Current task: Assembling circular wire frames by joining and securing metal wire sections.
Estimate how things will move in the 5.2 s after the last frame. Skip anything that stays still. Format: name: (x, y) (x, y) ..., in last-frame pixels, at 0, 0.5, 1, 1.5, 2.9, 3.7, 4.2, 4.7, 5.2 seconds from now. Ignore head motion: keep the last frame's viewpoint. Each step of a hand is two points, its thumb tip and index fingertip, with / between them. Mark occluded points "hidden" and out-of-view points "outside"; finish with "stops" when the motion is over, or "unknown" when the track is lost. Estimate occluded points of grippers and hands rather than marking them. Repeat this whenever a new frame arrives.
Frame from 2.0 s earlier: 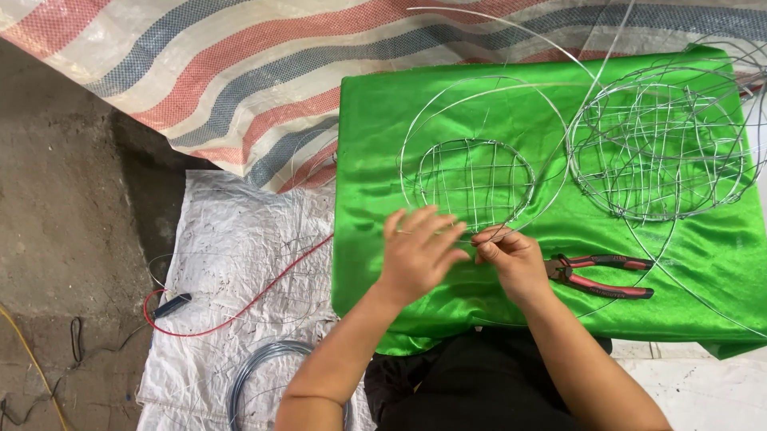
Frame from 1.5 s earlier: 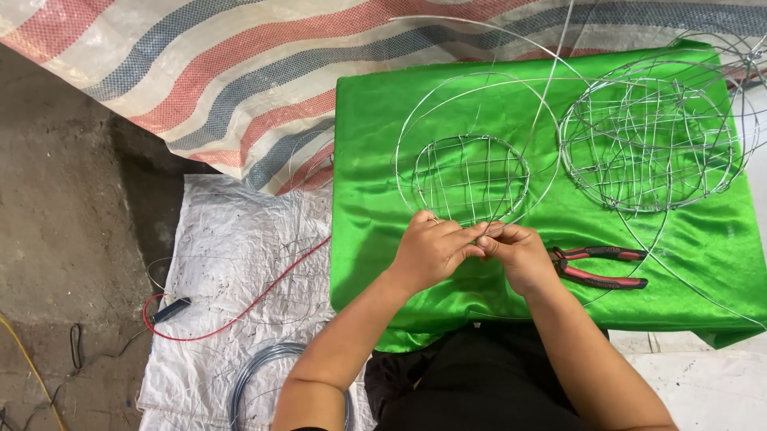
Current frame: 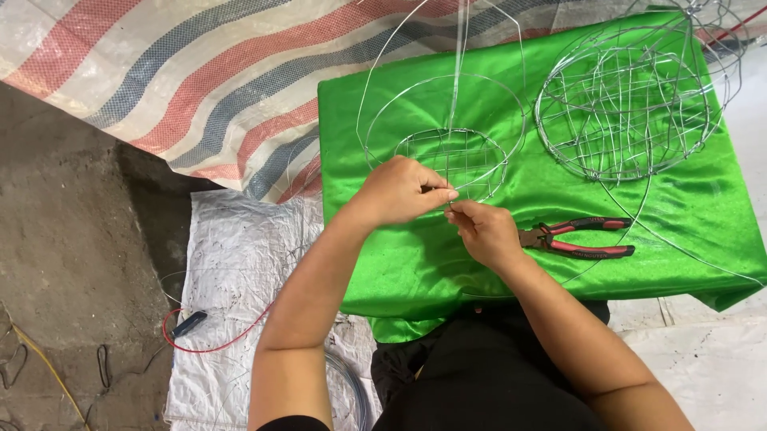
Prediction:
wire basket frame with round grid base and outer ring: (448, 150) (455, 154) (451, 143) (442, 138) (401, 171) (403, 172) stops
left hand: (450, 194)/(450, 198) (469, 211)/(468, 217) (462, 184)/(462, 197) (461, 124)/(413, 132) (360, 209)/(362, 204) (361, 230)/(359, 226) (364, 230)/(362, 226) (364, 231)/(362, 228) (370, 235)/(368, 231)
right hand: (452, 214)/(450, 211) (475, 221)/(476, 221) (482, 198)/(482, 198) (465, 173)/(465, 169) (472, 159)/(465, 159) (476, 187)/(464, 214) (477, 188)/(469, 215) (472, 205)/(469, 210) (473, 203)/(469, 200)

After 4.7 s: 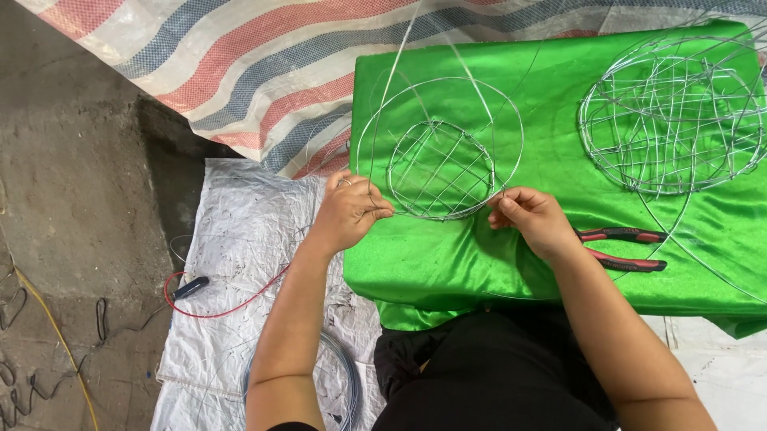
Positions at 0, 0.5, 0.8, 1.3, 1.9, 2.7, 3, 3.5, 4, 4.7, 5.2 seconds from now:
wire basket frame with round grid base and outer ring: (441, 159) (443, 157) (441, 160) (424, 161) (457, 161) (465, 156) (468, 146) (477, 143) (492, 134) (495, 122) (487, 124)
left hand: (392, 213)/(390, 210) (398, 217)/(395, 213) (437, 233)/(436, 223) (419, 191)/(416, 192) (493, 210)/(487, 212) (499, 214)/(488, 227) (472, 211)/(468, 219) (463, 205)/(464, 202) (491, 203)/(472, 206) (468, 134)/(465, 147) (479, 143)/(471, 155)
right hand: (502, 200)/(497, 205) (504, 199)/(499, 195) (522, 164)/(518, 157) (505, 160)/(493, 145) (540, 131)/(536, 128) (499, 202)/(499, 190) (500, 184)/(498, 183) (491, 177)/(495, 183) (489, 178)/(488, 168) (502, 172)/(490, 163) (493, 167)/(493, 157)

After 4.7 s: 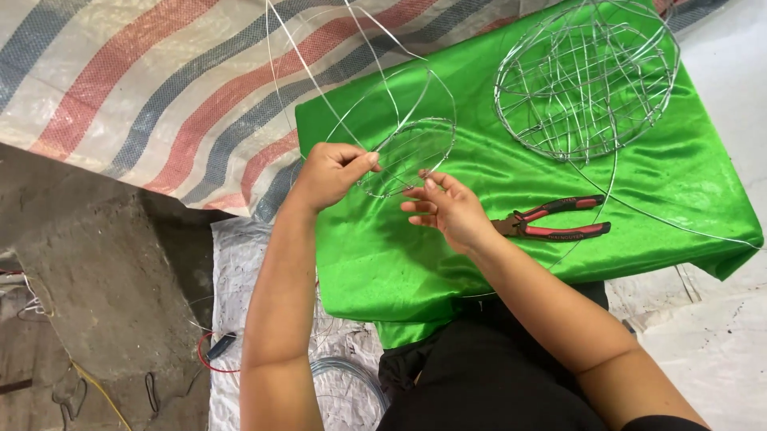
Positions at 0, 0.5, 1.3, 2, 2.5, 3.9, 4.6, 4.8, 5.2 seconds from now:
wire basket frame with round grid base and outer ring: (401, 141) (398, 144) (402, 141) (398, 143) (388, 148) (384, 151) (376, 149) (375, 148) (390, 146)
left hand: (374, 160)/(376, 173) (381, 167)/(379, 179) (393, 163)/(381, 196) (399, 170)/(386, 201) (420, 194)/(401, 212) (439, 209)/(415, 234) (418, 217)/(419, 231) (427, 211)/(417, 230) (426, 205)/(417, 216)
right hand: (427, 182)/(420, 175) (424, 178)/(428, 166) (432, 177)/(437, 165) (455, 166)/(457, 160) (423, 139)/(421, 115) (406, 150)/(415, 149) (370, 157)/(365, 158) (369, 187)/(355, 189) (395, 123)/(392, 121)

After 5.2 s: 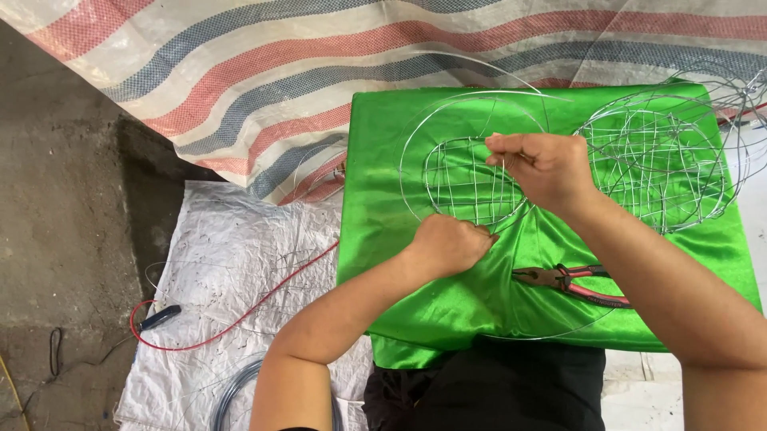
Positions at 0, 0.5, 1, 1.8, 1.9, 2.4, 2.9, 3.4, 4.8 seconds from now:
left hand: (490, 237)/(472, 245) (492, 236)/(474, 237) (490, 235)/(469, 240) (496, 216)/(468, 225) (496, 227)/(468, 235) (488, 232)/(468, 236) (482, 229)/(464, 229) (478, 227)/(457, 228) (488, 221)/(479, 225)
right hand: (495, 150)/(494, 147) (494, 182)/(490, 186) (530, 226)/(534, 211) (534, 325)/(526, 323) (537, 327)/(534, 329) (485, 221)/(481, 211) (479, 215)/(476, 218) (474, 204)/(470, 201) (488, 239)/(489, 216)

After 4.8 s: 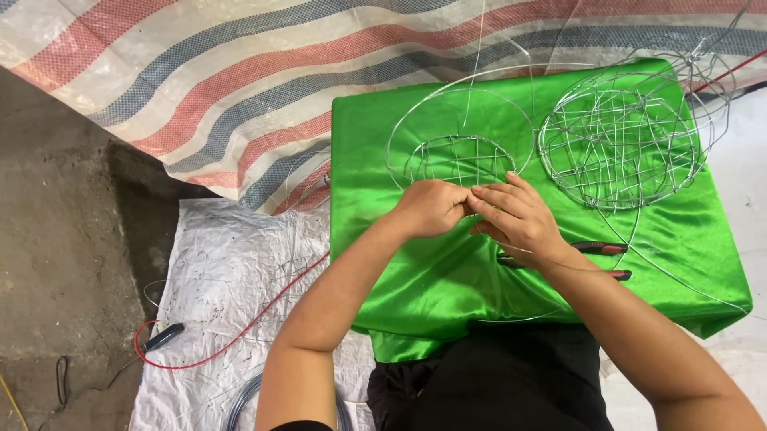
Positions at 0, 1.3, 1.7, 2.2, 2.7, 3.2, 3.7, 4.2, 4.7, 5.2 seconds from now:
wire basket frame with round grid base and outer ring: (461, 158) (465, 166) (467, 165) (469, 164) (462, 167) (452, 168) (434, 167) (436, 168) (422, 168) (416, 184)
left hand: (469, 207)/(462, 212) (477, 222)/(465, 231) (492, 216)/(470, 222) (493, 225)/(478, 227) (486, 224)/(469, 217) (415, 220)/(410, 209) (383, 200)/(387, 194) (360, 202)/(356, 183) (336, 132)/(342, 115) (374, 197)/(342, 163)
right hand: (470, 224)/(468, 201) (487, 193)/(487, 194) (490, 181)/(489, 181) (491, 143)/(490, 142) (576, 84)/(572, 65) (521, 91)/(515, 84) (548, 104)/(525, 102) (505, 146)/(518, 121) (485, 189)/(467, 184) (434, 235)/(426, 232)

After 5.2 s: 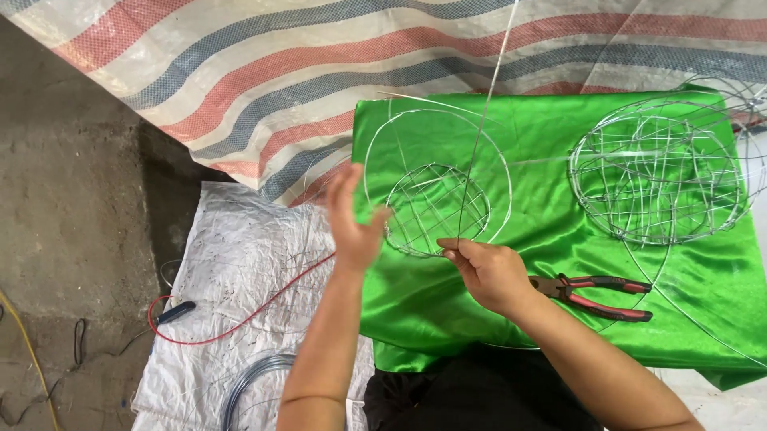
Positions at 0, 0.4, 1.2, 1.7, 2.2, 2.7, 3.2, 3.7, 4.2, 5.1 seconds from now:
wire basket frame with round grid base and outer ring: (437, 198) (432, 196) (429, 201) (426, 203) (433, 198) (438, 205) (436, 211) (435, 208) (441, 210) (448, 215)
left hand: (393, 208)/(364, 169) (354, 188)/(369, 177) (446, 259)/(438, 239) (446, 259)/(434, 263) (433, 244)/(407, 248) (441, 242)/(421, 245) (444, 232)/(439, 242) (453, 236)/(453, 232) (448, 230)/(448, 235) (471, 263)/(461, 272)
right hand: (450, 251)/(442, 248) (455, 257)/(450, 258) (445, 256)/(446, 243) (468, 166)/(466, 163) (504, 176)/(512, 170) (438, 258)/(440, 257) (438, 252)/(432, 256) (446, 245)/(436, 247) (522, 190)/(516, 184) (523, 170)/(533, 168)

